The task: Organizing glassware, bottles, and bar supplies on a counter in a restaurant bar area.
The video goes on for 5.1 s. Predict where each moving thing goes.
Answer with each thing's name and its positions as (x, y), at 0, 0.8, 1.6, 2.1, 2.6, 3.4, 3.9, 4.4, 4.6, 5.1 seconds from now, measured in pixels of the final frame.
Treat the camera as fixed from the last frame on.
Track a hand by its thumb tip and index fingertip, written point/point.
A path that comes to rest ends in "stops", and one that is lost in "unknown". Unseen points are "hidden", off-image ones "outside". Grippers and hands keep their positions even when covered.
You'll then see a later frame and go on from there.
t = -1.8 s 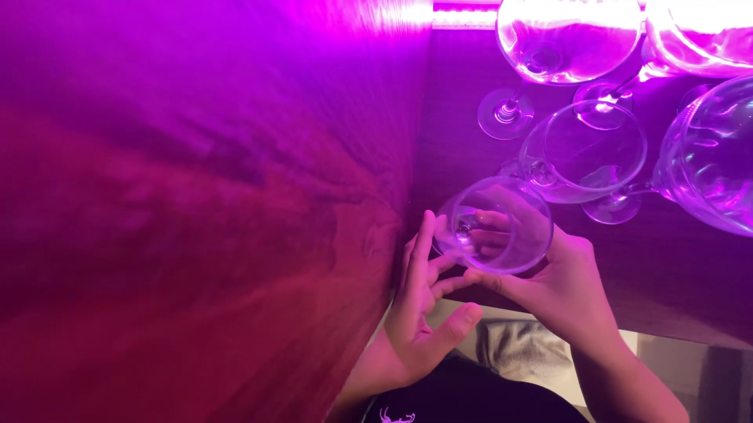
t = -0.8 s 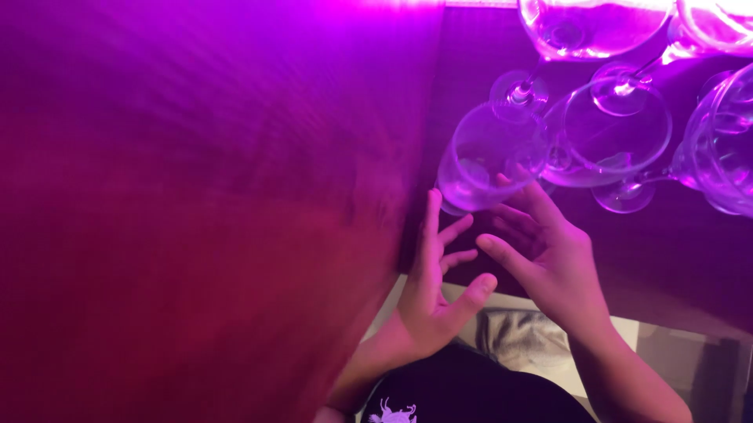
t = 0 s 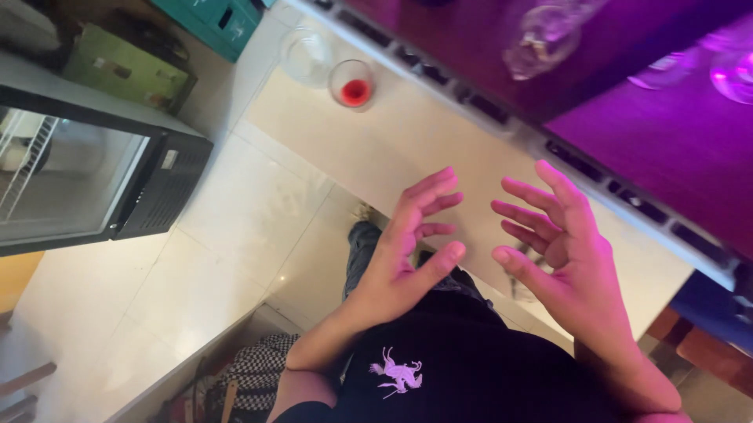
tall ribbed clear glass: (308, 55) (308, 55) (321, 61) (309, 81) (369, 201) outside outside outside outside outside
left hand: (462, 252)/(451, 178) (295, 113)/(299, 84) (317, 68)/(337, 63) (308, 89)/(327, 79) (358, 197)/(382, 170) (462, 410)/(514, 337) (531, 417)/(595, 341) (672, 348)/(695, 262) (701, 317)/(717, 243) (729, 322)/(752, 250)
right hand: (496, 255)/(543, 161) (338, 170)/(362, 145) (324, 129)/(359, 111) (302, 149)/(341, 125) (343, 228)/(397, 210) (455, 397)/(514, 381) (515, 404)/(581, 389) (669, 350)/(701, 323) (680, 316)/(699, 303) (699, 322)/(713, 314)

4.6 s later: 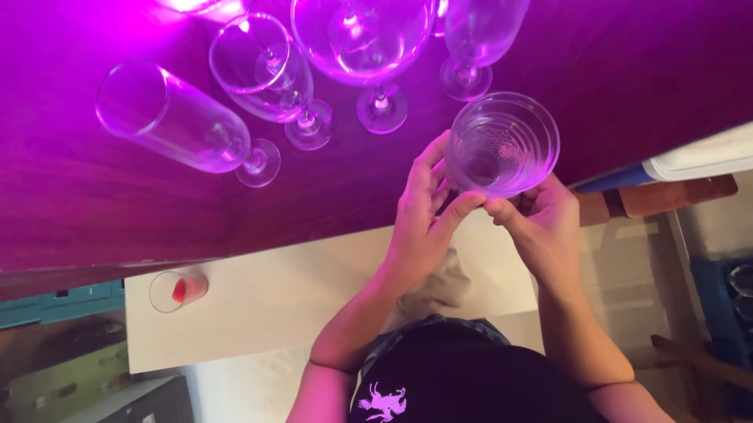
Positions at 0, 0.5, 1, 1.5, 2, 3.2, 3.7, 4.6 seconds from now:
tall ribbed clear glass: (501, 147) (528, 137) (541, 121) stops
glass holder with red candle: (177, 290) (177, 290) (177, 290) (177, 290) (177, 290) (206, 300) (308, 355) (445, 275)
left hand: (478, 194)/(446, 134) (499, 180)/(471, 118) (451, 212)/(419, 149) (272, 311)/(261, 273) (151, 336)/(153, 307) (198, 324)/(188, 291) (288, 422)/(279, 322) (445, 353)/(387, 242)
right hand: (487, 200)/(500, 177) (511, 190)/(519, 174) (489, 229)/(536, 153) (317, 316)/(307, 233) (209, 330)/(210, 277) (224, 323)/(232, 271) (315, 381)/(349, 313) (432, 299)/(483, 221)

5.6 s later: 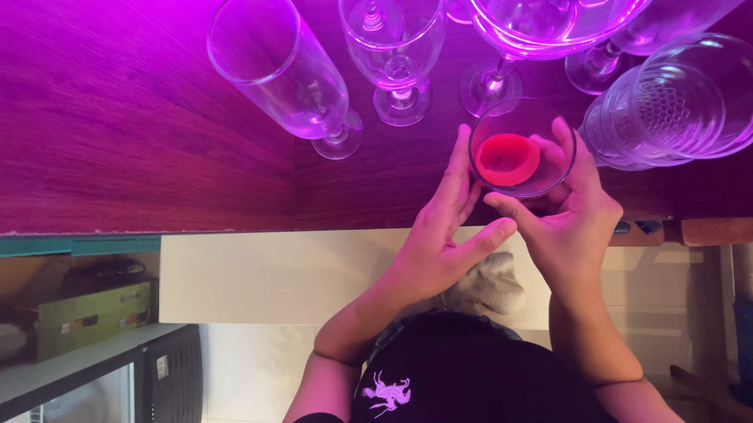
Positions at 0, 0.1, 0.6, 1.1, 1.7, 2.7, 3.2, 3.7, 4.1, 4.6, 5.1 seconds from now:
glass holder with red candle: (519, 152) (517, 150) (478, 108) stops
shot glass with yellow bottom: (167, 165) (167, 165) (167, 165) (167, 165) (167, 165) (167, 165) (419, 240) (425, 261) (435, 289) (433, 269) (441, 224)
left hand: (509, 225)/(457, 123) (506, 224)/(453, 126) (424, 224)/(416, 187) (374, 256)/(371, 226) (299, 286)/(300, 261) (397, 252)/(383, 194) (405, 250)/(401, 191) (407, 276)/(403, 216) (414, 306)/(414, 258) (416, 282)/(418, 259) (431, 235)/(426, 218)
right hand: (491, 195)/(564, 118) (489, 193)/(562, 120) (490, 230)/(509, 181) (407, 273)/(403, 225) (339, 285)/(328, 243) (400, 266)/(459, 218) (393, 278)/(457, 218) (395, 305)/(462, 241) (406, 331)/(462, 275) (416, 299)/(447, 263) (434, 251)/(450, 219)

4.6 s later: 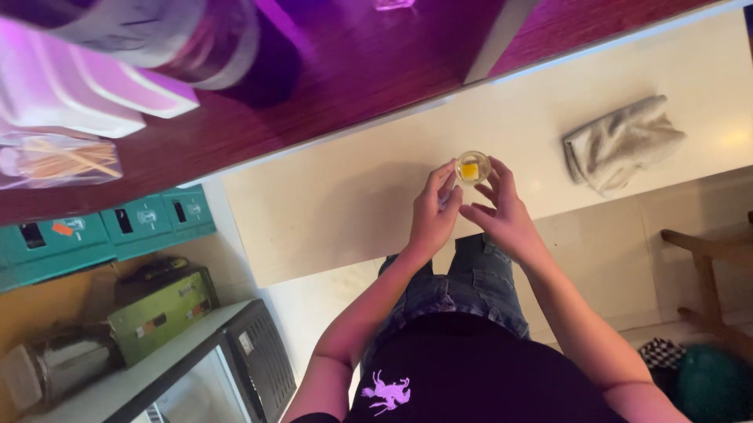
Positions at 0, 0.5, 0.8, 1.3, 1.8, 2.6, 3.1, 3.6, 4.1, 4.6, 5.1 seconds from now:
shot glass with yellow bottom: (472, 168) (471, 115) (470, 107) (560, 110) stops
clear shot glass: (395, 4) (395, 4) (395, 4) (395, 4) (395, 4) (395, 4) outside (545, 87) (520, 159) (517, 129) (495, 130)
left hand: (458, 190)/(453, 163) (464, 131)/(453, 113) (463, 125)/(449, 108) (424, 156)/(422, 135) (441, 99)/(423, 35) (460, 43)/outside (475, 71)/outside (515, 171)/(481, 84) (500, 208)/(487, 151) (506, 168)/(490, 124) (492, 163)/(474, 125)
right hand: (462, 208)/(490, 158) (472, 150)/(484, 104) (476, 142)/(485, 93) (497, 181)/(480, 102) (449, 125)/(506, 4) (453, 66)/outside (474, 85)/outside (507, 177)/(563, 91) (498, 208)/(536, 163) (506, 163)/(529, 126) (493, 158)/(513, 129)

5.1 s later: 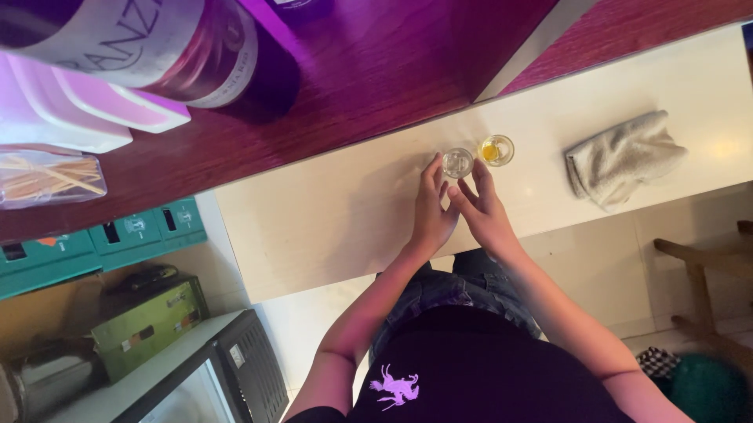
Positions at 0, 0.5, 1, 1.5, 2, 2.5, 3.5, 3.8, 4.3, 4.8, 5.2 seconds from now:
clear shot glass: outside outside outside outside outside outside (428, 143) (456, 188) (451, 204) (456, 175) (441, 173)
left hand: (457, 194)/(438, 157) (448, 210)/(428, 168) (432, 219)/(406, 172) (441, 138)/(407, 68) (445, 66)/outside (448, 36)/outside (449, 244)/(378, 156) (461, 277)/(413, 196) (455, 250)/(426, 205) (454, 208)/(437, 173) (448, 202)/(422, 174)
right hand: (455, 192)/(479, 160) (456, 234)/(481, 159) (445, 243)/(477, 136) (442, 161)/(493, 45) (442, 73)/outside (435, 26)/outside (416, 247)/(471, 132) (439, 278)/(502, 180) (437, 251)/(472, 196) (444, 208)/(476, 169) (433, 209)/(463, 168)

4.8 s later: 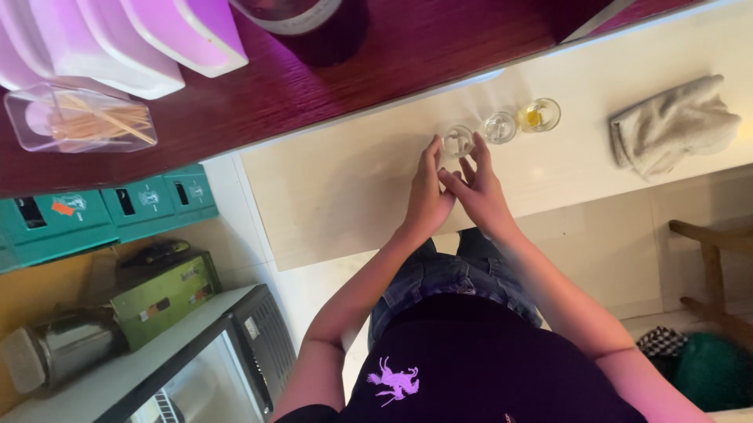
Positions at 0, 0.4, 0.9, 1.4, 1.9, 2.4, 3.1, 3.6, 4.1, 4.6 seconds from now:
clear shot glass: (458, 142) (441, 141) (430, 159) stops
large Franzia wine bottle: (304, 24) (304, 24) (304, 24) (304, 24) outside outside (311, 103) (492, 202) (560, 217) (608, 173)
left hand: (455, 175)/(438, 137) (448, 170)/(423, 139) (408, 190)/(369, 154) (283, 153)/(193, 115) (311, 109)/(184, 27) (320, 111)/(198, 31) (370, 197)/(280, 131) (499, 277)/(457, 226) (560, 283)/(523, 215) (606, 230)/(558, 161)
right hand: (445, 174)/(478, 135) (433, 175)/(465, 133) (443, 210)/(459, 129) (337, 144)/(354, 23) (295, 128)/(305, 24) (306, 127)/(315, 59) (338, 198)/(361, 124) (457, 268)/(505, 217) (526, 271)/(573, 216) (568, 230)/(603, 176)

